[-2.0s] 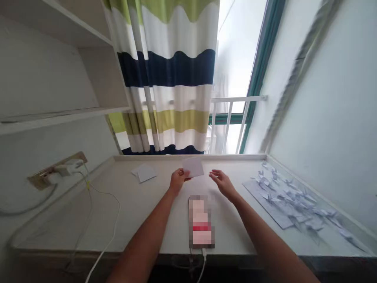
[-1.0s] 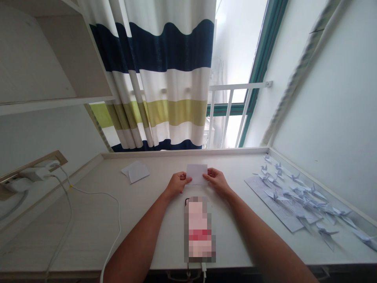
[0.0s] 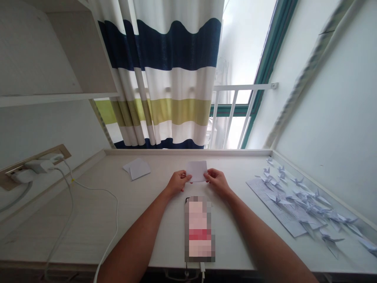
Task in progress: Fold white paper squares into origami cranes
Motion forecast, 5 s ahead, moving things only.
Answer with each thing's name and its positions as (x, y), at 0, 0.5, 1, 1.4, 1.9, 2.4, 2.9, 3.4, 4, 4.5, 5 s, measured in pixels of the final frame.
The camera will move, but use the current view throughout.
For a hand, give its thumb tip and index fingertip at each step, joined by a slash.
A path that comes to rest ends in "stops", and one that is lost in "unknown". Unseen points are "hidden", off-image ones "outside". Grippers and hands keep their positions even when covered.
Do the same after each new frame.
left hand: (194, 174)/(190, 178) (190, 171)/(188, 175) (193, 175)/(190, 175) (192, 174)/(189, 174) (189, 170)/(188, 175) (189, 171)/(187, 173) (190, 172)/(188, 172) (190, 170)/(187, 168) (192, 174)/(188, 175) (193, 176)/(191, 176) (189, 170)/(186, 164)
right hand: (204, 174)/(205, 175) (203, 174)/(203, 175) (205, 175)/(202, 175) (208, 169)/(203, 173) (207, 171)/(207, 173) (206, 171)/(207, 172) (207, 170)/(209, 171) (209, 169)/(211, 169) (211, 166)/(211, 163) (211, 166)/(211, 160) (205, 170)/(205, 167)

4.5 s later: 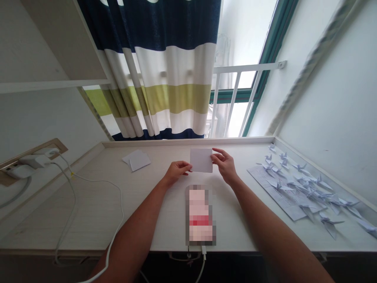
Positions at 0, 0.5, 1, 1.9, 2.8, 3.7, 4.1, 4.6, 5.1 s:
white paper square: (201, 160) (196, 166) (198, 169) (199, 174) (199, 173) (200, 174) (199, 176) (196, 172) (199, 171)
left hand: (193, 165)/(191, 166) (189, 160)/(185, 154) (192, 163)/(192, 158) (194, 164)/(193, 165) (193, 161)/(192, 163) (196, 165)/(197, 166) (197, 165)/(197, 168) (193, 161)/(193, 165) (193, 162)/(195, 162)
right hand: (211, 155)/(212, 148) (205, 159)/(205, 156) (205, 160)/(204, 157) (201, 162)/(201, 161) (215, 149)/(210, 152) (199, 164)/(199, 164) (199, 164)/(198, 166) (203, 158)/(201, 164) (205, 158)/(202, 157)

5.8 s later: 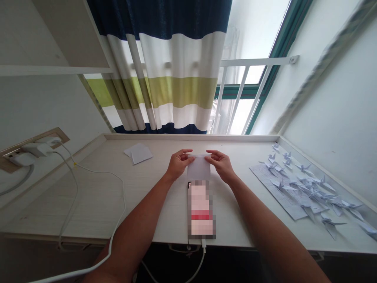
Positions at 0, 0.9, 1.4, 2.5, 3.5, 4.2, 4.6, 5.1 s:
left hand: (196, 158)/(194, 150) (194, 159)/(195, 156) (197, 159)/(196, 157) (200, 163)/(199, 160) stops
right hand: (205, 157)/(206, 151) (208, 155)/(209, 159) (206, 157)/(207, 154) (203, 159)/(203, 160) (206, 156)/(204, 158) stops

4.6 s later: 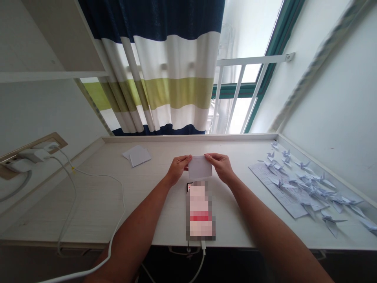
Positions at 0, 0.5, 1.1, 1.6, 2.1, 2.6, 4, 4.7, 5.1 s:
left hand: (193, 155)/(196, 160) (196, 157)/(197, 161) (192, 154)/(198, 165) (197, 159)/(198, 161) (197, 159)/(200, 163) (196, 158)/(196, 160) (196, 159)/(196, 160) (196, 158)/(193, 150) (196, 159)/(199, 159)

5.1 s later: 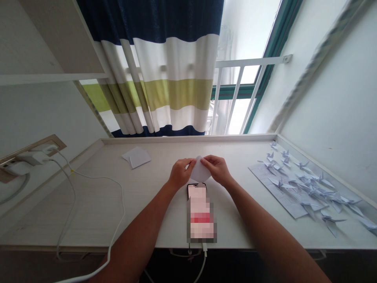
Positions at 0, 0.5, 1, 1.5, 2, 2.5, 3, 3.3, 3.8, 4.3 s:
white paper square: (200, 171) (207, 173) (202, 167) (200, 165) (199, 165) (202, 168) (199, 173) (200, 171) (195, 170) (192, 173)
left hand: (196, 161)/(199, 161) (198, 162)/(199, 166) (199, 164)/(198, 160) (197, 162)/(194, 155) (194, 159)/(193, 158) (195, 160)/(194, 158) (197, 162)/(198, 163) (195, 158)/(196, 167) (194, 159)/(189, 152) (199, 160)/(199, 156)
right hand: (201, 159)/(200, 162) (205, 159)/(204, 159) (206, 159)/(205, 156) (206, 159)/(204, 155) (205, 159)/(204, 158) (206, 158)/(205, 157) (202, 162)/(201, 163) stops

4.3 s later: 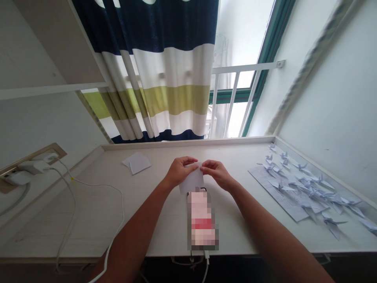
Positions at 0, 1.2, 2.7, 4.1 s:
white paper square: (192, 178) (185, 179) (186, 184) (182, 164)
left hand: (199, 166)/(198, 162) (191, 164)/(190, 166) (192, 173)/(189, 173) (170, 149)/(184, 158)
right hand: (202, 169)/(202, 168) (191, 163)/(192, 169) (190, 170)/(193, 175) (194, 158)/(199, 163)

